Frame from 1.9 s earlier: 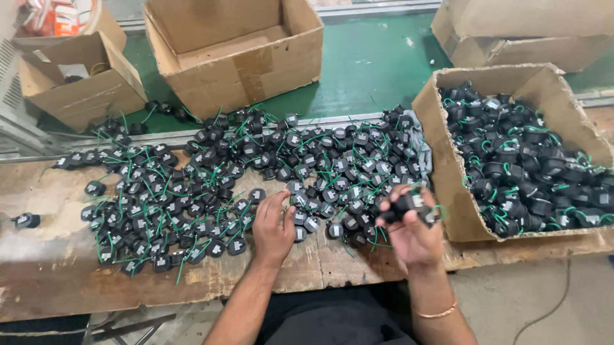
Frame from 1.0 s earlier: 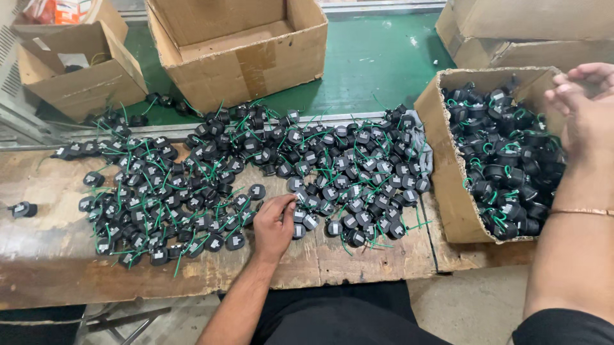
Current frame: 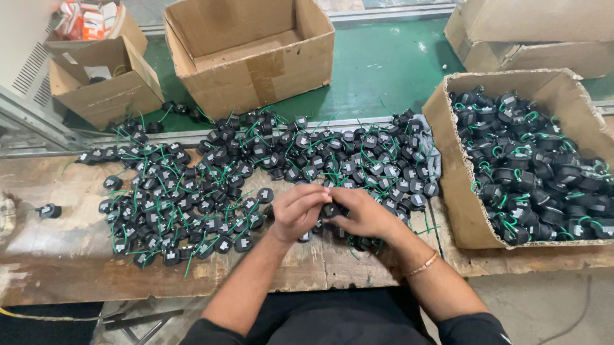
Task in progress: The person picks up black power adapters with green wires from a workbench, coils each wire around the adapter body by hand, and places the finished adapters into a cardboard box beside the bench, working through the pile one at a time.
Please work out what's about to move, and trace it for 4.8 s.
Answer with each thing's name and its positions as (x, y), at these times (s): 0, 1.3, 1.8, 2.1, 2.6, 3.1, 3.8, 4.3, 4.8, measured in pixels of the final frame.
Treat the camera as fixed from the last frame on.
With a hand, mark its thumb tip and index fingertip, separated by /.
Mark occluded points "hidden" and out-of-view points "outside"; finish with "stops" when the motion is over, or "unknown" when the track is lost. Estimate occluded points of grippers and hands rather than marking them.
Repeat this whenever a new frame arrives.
black adapter with green wire: (329, 210) (333, 201) (368, 185) (370, 183) hidden hidden hidden hidden hidden
black adapter with green wire: hidden hidden hidden (309, 190) (344, 202) (344, 196) (369, 184) hidden hidden
black adapter with green wire: hidden (306, 237) (306, 237) (306, 237) (306, 237) (306, 237) (298, 201) (341, 191) (341, 198)
left hand: (322, 195)/(324, 195) (332, 193)/(322, 189) (320, 221)/(321, 209) (307, 187)/(309, 179) (336, 210)/(337, 197) (319, 216)/(299, 208) (302, 213)/(300, 197) (332, 199)/(328, 188) (320, 198)/(321, 191)
right hand: (327, 224)/(322, 194) (331, 208)/(327, 188) (358, 186)/(353, 176) (352, 195)/(346, 172) (341, 217)/(340, 196) (338, 209)/(336, 189) (351, 193)/(348, 180) (337, 210)/(333, 184) (337, 218)/(342, 190)

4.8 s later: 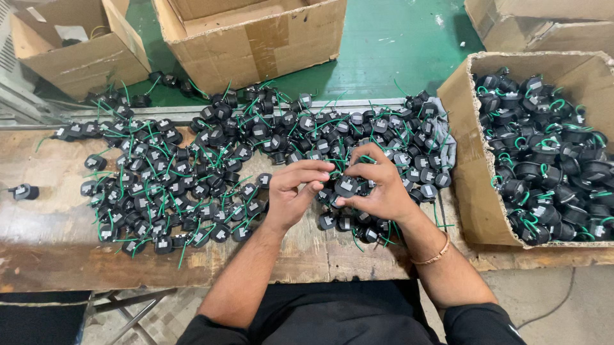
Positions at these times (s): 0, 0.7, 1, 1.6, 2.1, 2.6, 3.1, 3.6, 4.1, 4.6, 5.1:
black adapter with green wire: (346, 187) (363, 180) (398, 170) (354, 201) (367, 194) (360, 199) (368, 185) (376, 171) (365, 185) (358, 194) hidden
black adapter with green wire: (327, 221) (327, 221) (327, 221) (334, 198) (338, 196) (337, 195) (401, 144) (358, 160) (346, 175) (344, 179) hidden
black adapter with green wire: hidden hidden hidden hidden hidden hidden hidden (320, 199) (333, 194) (329, 188) (410, 143)
left hand: (323, 185)/(325, 177) (334, 183)/(318, 181) (321, 207)/(320, 200) (327, 188)/(328, 180) (322, 185)/(325, 177) (335, 190)/(322, 188) (336, 206)/(330, 197) (321, 184)/(319, 179) (324, 182)/(323, 177) (330, 180)/(317, 180) (350, 207)/(356, 185)
right hand: (340, 206)/(347, 176) (343, 192)/(365, 173) (368, 174)/(389, 162) (335, 219)/(328, 184) (341, 210)/(339, 186) (336, 210)/(335, 186) (418, 153)/(394, 130) (357, 180)/(351, 152) (340, 200)/(337, 171) (335, 199)/(338, 170) (430, 145)/(416, 127)

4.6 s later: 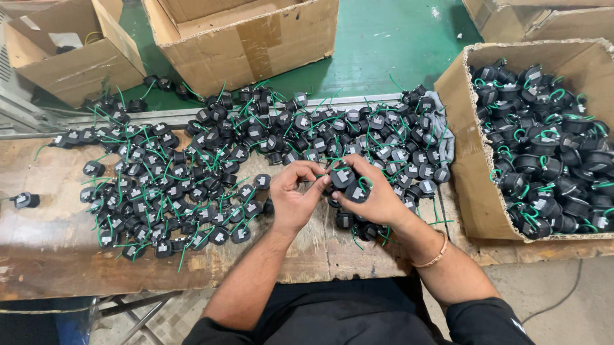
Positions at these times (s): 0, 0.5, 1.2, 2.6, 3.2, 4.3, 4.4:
black adapter with green wire: (357, 192) hidden hidden (370, 184) hidden hidden hidden
black adapter with green wire: (328, 187) (408, 139) (388, 133) (362, 166) hidden hidden hidden
black adapter with green wire: hidden hidden (330, 196) (335, 171) (407, 144) hidden hidden
left hand: (328, 178)/(315, 179) (350, 204)/(356, 182) (335, 204)/(339, 194) (329, 185)/(317, 182) (319, 176)/(308, 149) (315, 174)/(315, 167) (315, 175)/(314, 168)
right hand: (335, 197)/(337, 168) (429, 140)/(414, 122) (405, 139)/(397, 114) (342, 199)/(348, 165) (421, 151)/(442, 116) (592, 58)/(582, 52) (582, 67)/(573, 61)

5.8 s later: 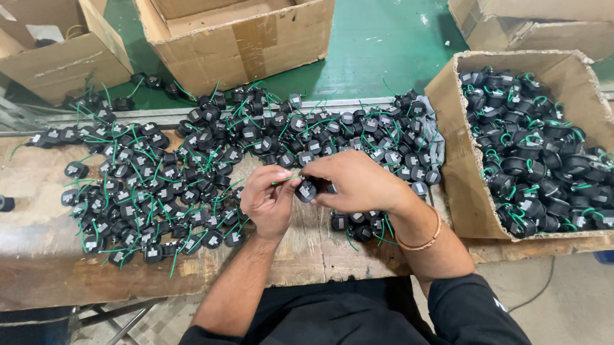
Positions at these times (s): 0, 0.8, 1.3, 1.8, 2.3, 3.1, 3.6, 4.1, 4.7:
black adapter with green wire: (306, 191) (326, 180) (575, 210) (527, 191) (443, 149) (371, 169) (366, 159) hidden hidden
black adapter with green wire: hidden hidden hidden hidden hidden (333, 212) (339, 209) (324, 200) (326, 193)
left hand: (297, 179)/(283, 175) (300, 193)/(290, 181) (405, 270)/(415, 244) (342, 237)/(352, 232) (332, 226)/(337, 220) (329, 198)/(329, 186) (342, 207)/(338, 203) (317, 188)/(318, 187) (325, 187)/(316, 185)
right hand: (314, 206)/(307, 182) (337, 191)/(325, 163) (527, 213)/(595, 178) (490, 196)/(550, 161) (416, 159)/(457, 126) (359, 177)/(345, 168) (352, 167)/(346, 158) (330, 213)/(315, 189) (327, 202)/(322, 181)

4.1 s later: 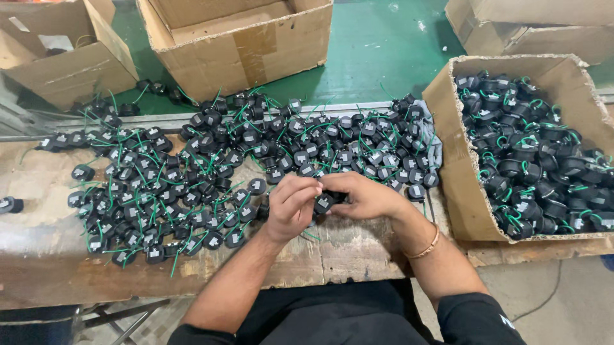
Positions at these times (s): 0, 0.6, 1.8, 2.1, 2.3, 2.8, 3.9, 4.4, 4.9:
black adapter with green wire: (323, 203) (325, 196) (355, 185) (356, 185) hidden hidden hidden hidden hidden
black adapter with green wire: hidden hidden (333, 196) (337, 187) (332, 206) (332, 195) (384, 170) (374, 179) (332, 207)
left hand: (316, 191)/(317, 190) (324, 190)/(315, 188) (319, 202)/(326, 200) (313, 190)/(312, 181) (310, 184)/(308, 167) (309, 194)/(311, 182) (313, 242)/(318, 218) (298, 209)/(301, 201) (308, 192)/(302, 187)
right hand: (329, 216)/(315, 192) (326, 205)/(321, 184) (345, 211)/(334, 180) (333, 209)/(328, 179) (333, 228)/(326, 199) (331, 215)/(326, 186) (359, 179)/(374, 165) (347, 190)/(343, 174) (315, 227)/(306, 201)

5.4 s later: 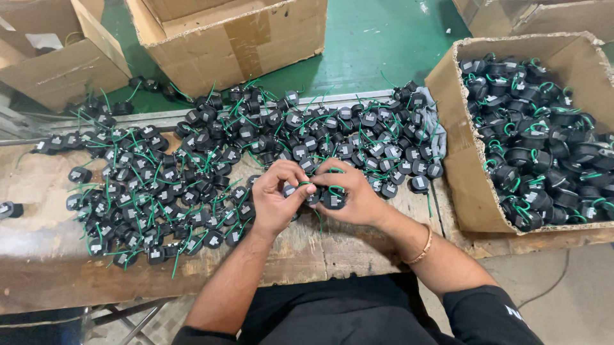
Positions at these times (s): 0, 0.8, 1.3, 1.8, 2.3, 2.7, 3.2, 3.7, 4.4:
black adapter with green wire: (334, 199) (393, 147) (339, 189) (355, 181) (355, 186) (390, 134) (385, 134) (349, 183) (356, 183)
black adapter with green wire: (312, 196) (380, 134) (319, 181) (340, 166) (338, 174) hidden hidden hidden hidden
black adapter with green wire: hidden hidden (304, 203) (319, 183) (316, 187) (367, 142) (362, 142) (311, 169) (321, 166)
left hand: (317, 186)/(300, 183) (308, 199)/(310, 193) (300, 187)/(296, 188) (305, 195)/(305, 183) (305, 185)/(295, 180) (309, 180)/(312, 165) (300, 180)/(306, 166) (297, 184)/(286, 182) (310, 192)/(303, 182)
right hand: (315, 208)/(312, 184) (369, 151)/(372, 123) (318, 205)/(311, 175) (328, 189)/(331, 161) (326, 197)/(328, 168) (381, 148)/(380, 122) (377, 148)/(374, 122) (323, 197)/(323, 157) (328, 193)/(337, 159)

